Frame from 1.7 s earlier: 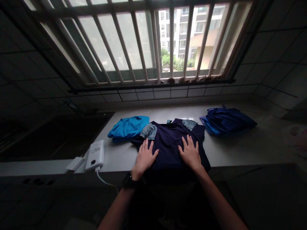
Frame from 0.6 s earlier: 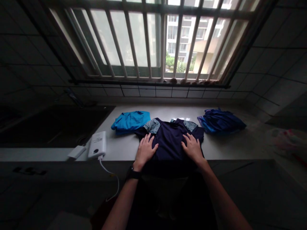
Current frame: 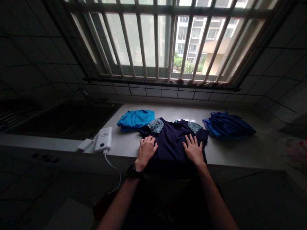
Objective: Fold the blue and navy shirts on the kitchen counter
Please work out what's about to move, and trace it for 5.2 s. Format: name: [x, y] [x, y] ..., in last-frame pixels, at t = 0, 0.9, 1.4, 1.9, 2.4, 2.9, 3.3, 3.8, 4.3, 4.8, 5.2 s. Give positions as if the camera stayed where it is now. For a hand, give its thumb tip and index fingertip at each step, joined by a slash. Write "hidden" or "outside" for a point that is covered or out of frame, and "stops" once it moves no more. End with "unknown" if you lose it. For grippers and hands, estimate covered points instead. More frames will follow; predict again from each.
navy shirt with patterned shoulders: [171, 146] [171, 146] [173, 147] [175, 151] [163, 159] [158, 168] [169, 144] [169, 147] [170, 146] [173, 147] [170, 147]
left hand: [155, 142]/[156, 141] [158, 141]/[155, 133] [161, 144]/[160, 137] [160, 145]/[162, 142] [172, 152]/[174, 148] [146, 144]/[143, 137] [145, 120]/[143, 111] [152, 137]/[148, 132] [151, 132]/[150, 126] [160, 138]/[160, 131] [161, 138]/[160, 131]
right hand: [184, 143]/[185, 135] [186, 144]/[186, 140] [187, 143]/[187, 141] [188, 138]/[190, 137] [185, 152]/[174, 143] [193, 167]/[191, 167] [196, 121]/[199, 114] [179, 140]/[181, 135] [184, 137]/[185, 131] [203, 134]/[203, 134] [196, 123]/[192, 125]

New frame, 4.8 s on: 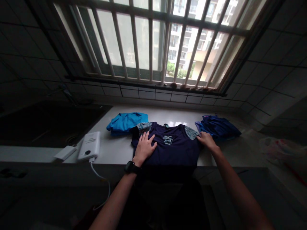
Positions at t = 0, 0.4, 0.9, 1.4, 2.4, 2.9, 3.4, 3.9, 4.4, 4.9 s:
navy shirt with patterned shoulders: [168, 151] [166, 152] [159, 151] [160, 153] [165, 142] [165, 143] [166, 143] stops
left hand: [155, 142]/[154, 135] [155, 142]/[154, 135] [145, 138]/[141, 132] [153, 135]/[152, 134] [156, 111]/[158, 110] [148, 152]/[150, 150] [145, 148]/[149, 147] [145, 152]/[154, 148] [155, 149]/[158, 140] [163, 165]/[158, 149]
right hand: [197, 136]/[197, 137] [191, 126]/[187, 128] [171, 151]/[169, 142] [170, 151]/[169, 141] [176, 115]/[175, 112] [183, 155]/[180, 152] [187, 155]/[181, 150] [188, 154]/[181, 150] [183, 146]/[181, 140] [181, 140]/[176, 136]

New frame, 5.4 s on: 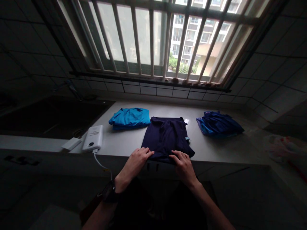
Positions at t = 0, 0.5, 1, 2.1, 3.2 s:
navy shirt with patterned shoulders: [168, 138] [170, 134] [168, 136] [133, 114] [132, 115]
left hand: [145, 158]/[154, 154] [158, 131]/[159, 124] [156, 138]/[152, 130] [123, 109]/[126, 105] [138, 115]/[136, 111]
right hand: [178, 163]/[168, 157] [181, 131]/[177, 123] [180, 135]/[182, 130] [147, 127]/[144, 124] [174, 138]/[173, 144]

